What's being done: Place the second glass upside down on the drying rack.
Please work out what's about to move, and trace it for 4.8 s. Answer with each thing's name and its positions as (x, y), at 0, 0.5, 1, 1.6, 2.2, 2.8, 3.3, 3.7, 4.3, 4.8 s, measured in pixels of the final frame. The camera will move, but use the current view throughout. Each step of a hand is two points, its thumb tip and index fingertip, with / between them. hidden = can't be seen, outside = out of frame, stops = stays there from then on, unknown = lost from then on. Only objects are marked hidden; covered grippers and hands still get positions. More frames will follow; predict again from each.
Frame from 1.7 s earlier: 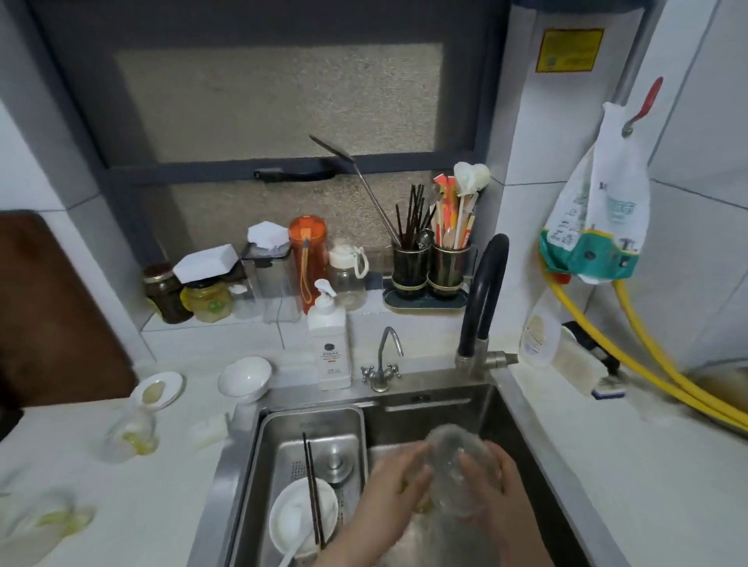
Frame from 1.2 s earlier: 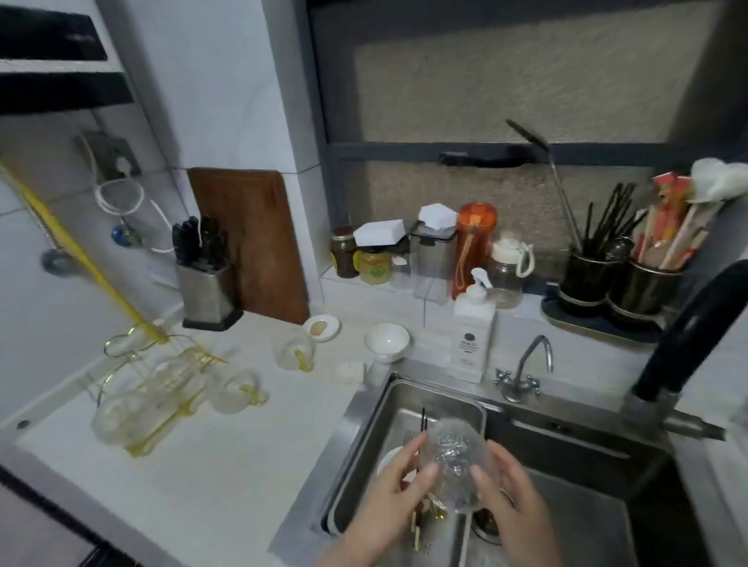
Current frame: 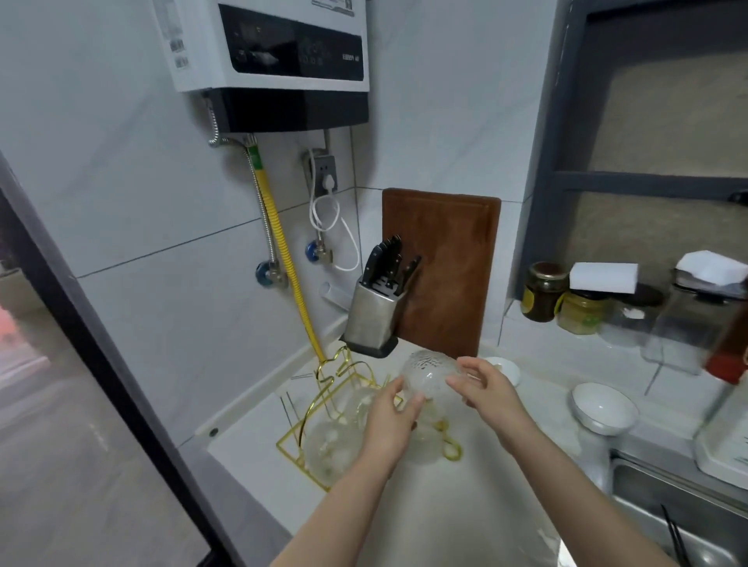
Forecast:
clear glass mug with gold handle: (430, 380) (409, 356) (397, 371) (398, 375) (386, 369) (372, 362) (381, 357) (352, 348) (310, 349) (310, 357)
gold wire drying rack: (331, 415) (331, 415) (331, 415) (331, 415) (318, 411) (317, 409) (328, 400) (336, 415) (340, 424) (345, 423)
left hand: (422, 393)/(402, 374) (405, 359)/(388, 353) (391, 371)/(381, 376) (389, 371)/(384, 358) (310, 360)/(338, 350) (305, 382)/(314, 366) (328, 365)/(350, 337) (330, 371)/(327, 345) (339, 360)/(316, 354) (335, 362)/(337, 352)
right hand: (444, 375)/(452, 359) (417, 346)/(417, 334) (404, 364)/(405, 353) (400, 369)/(404, 359) (331, 360)/(341, 336) (312, 369)/(326, 334) (320, 378)/(345, 335) (330, 382)/(332, 362) (342, 374)/(338, 366) (353, 374)/(353, 367)

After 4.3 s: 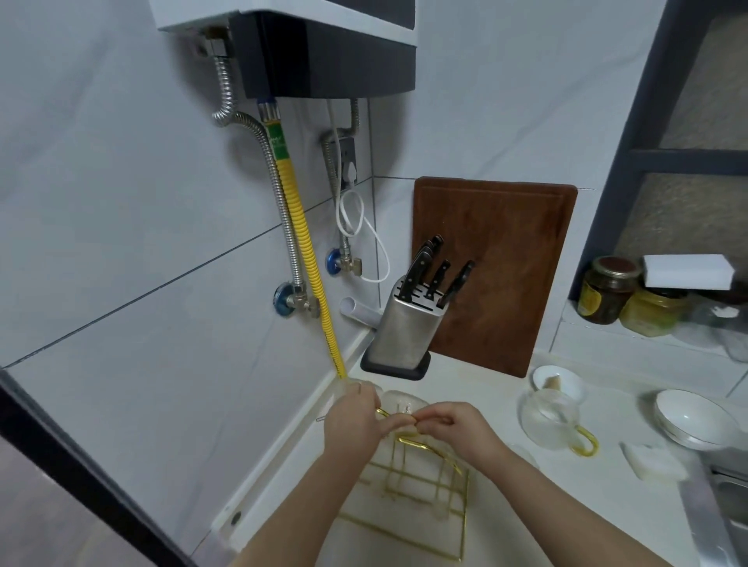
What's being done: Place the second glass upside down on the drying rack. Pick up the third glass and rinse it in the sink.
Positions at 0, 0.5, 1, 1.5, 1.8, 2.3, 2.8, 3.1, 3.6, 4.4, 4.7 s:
clear glass mug with gold handle: (354, 392) (354, 401) (365, 404) (365, 404) (365, 404) (365, 404) (365, 404) (365, 404) (365, 404) hidden hidden
clear glass mug with gold handle: (522, 459) (531, 470) (540, 482) (537, 488) (597, 523) (665, 560) (666, 565) outside outside outside outside
clear glass mug with gold handle: (552, 419) (552, 419) (552, 419) (552, 419) (552, 419) (550, 420) (569, 459) (576, 513) outside (604, 558) (604, 558)
gold wire drying rack: (407, 485) (413, 483) (397, 472) (397, 472) (397, 472) (397, 472) (397, 472) (397, 472) (397, 472) hidden hidden
left hand: (412, 413)/(374, 404) (409, 417)/(406, 401) (538, 488)/(533, 433) (563, 500)/(552, 450) (593, 475)/(581, 424) (584, 447)/(585, 403) (612, 493)/(616, 462) outside/(617, 562) outside outside outside
right hand: (418, 430)/(411, 420) (436, 431)/(431, 418) (559, 485)/(552, 458) (573, 512)/(560, 498) (655, 565)/(638, 544) outside outside outside outside outside outside

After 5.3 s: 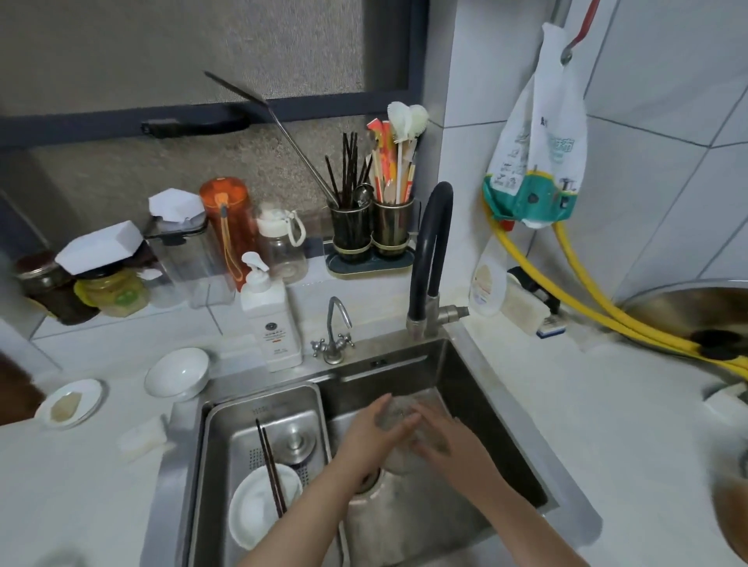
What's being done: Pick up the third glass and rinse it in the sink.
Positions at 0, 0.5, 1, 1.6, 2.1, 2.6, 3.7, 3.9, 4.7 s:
clear glass mug with gold handle: (404, 430) (411, 425) (407, 410) (413, 380) (418, 356) (421, 355) hidden hidden hidden
left hand: (418, 419)/(392, 394) (412, 383)/(388, 390) (423, 391)/(393, 389) (440, 399)/(395, 360) (444, 369)/(397, 335) (446, 369)/(405, 336) unknown
right hand: (409, 435)/(406, 402) (412, 419)/(406, 389) (426, 413)/(418, 376) (451, 346)/(447, 327) (465, 311)/(459, 310) (468, 309)/(463, 308) unknown

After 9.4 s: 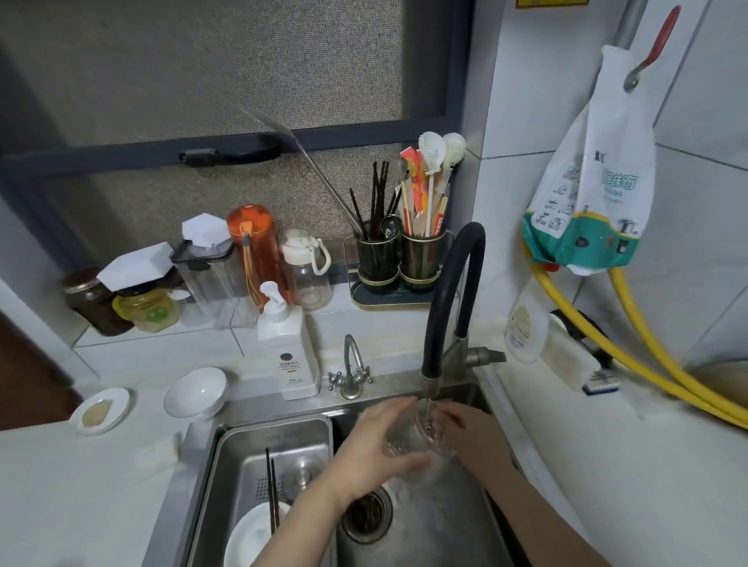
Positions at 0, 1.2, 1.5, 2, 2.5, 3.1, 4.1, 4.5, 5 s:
clear glass mug with gold handle: hidden (441, 431) (432, 433) (415, 437) (417, 426) (421, 441) (441, 418) (447, 408) (440, 429)

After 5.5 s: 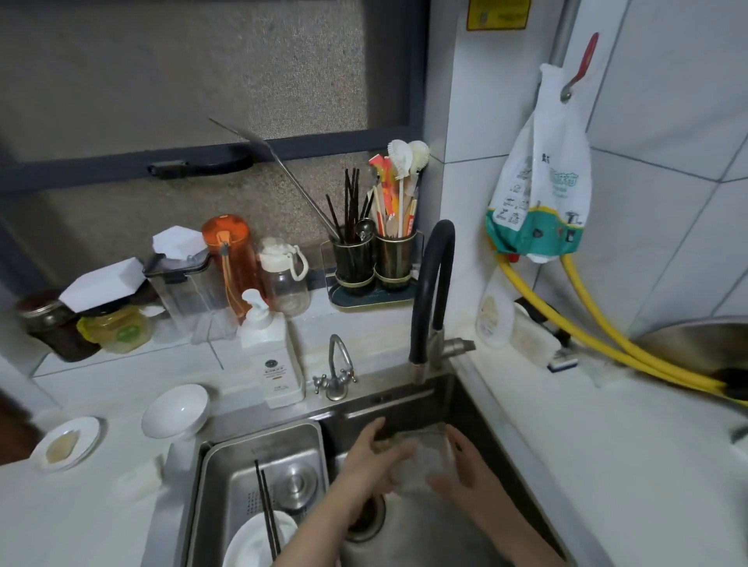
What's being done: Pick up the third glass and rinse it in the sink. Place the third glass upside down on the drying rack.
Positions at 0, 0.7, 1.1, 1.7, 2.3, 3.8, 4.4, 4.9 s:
clear glass mug with gold handle: (421, 459) (414, 463) (422, 470) (423, 491) (322, 544) outside outside outside
left hand: (421, 445)/(392, 418) (381, 429)/(384, 463) (409, 452)/(407, 463) (427, 489)/(405, 503) (326, 553)/(292, 535) outside outside outside
right hand: (416, 480)/(432, 431) (410, 470)/(439, 440) (424, 468)/(443, 448) (430, 485)/(432, 452) (327, 540)/(333, 485) outside outside outside

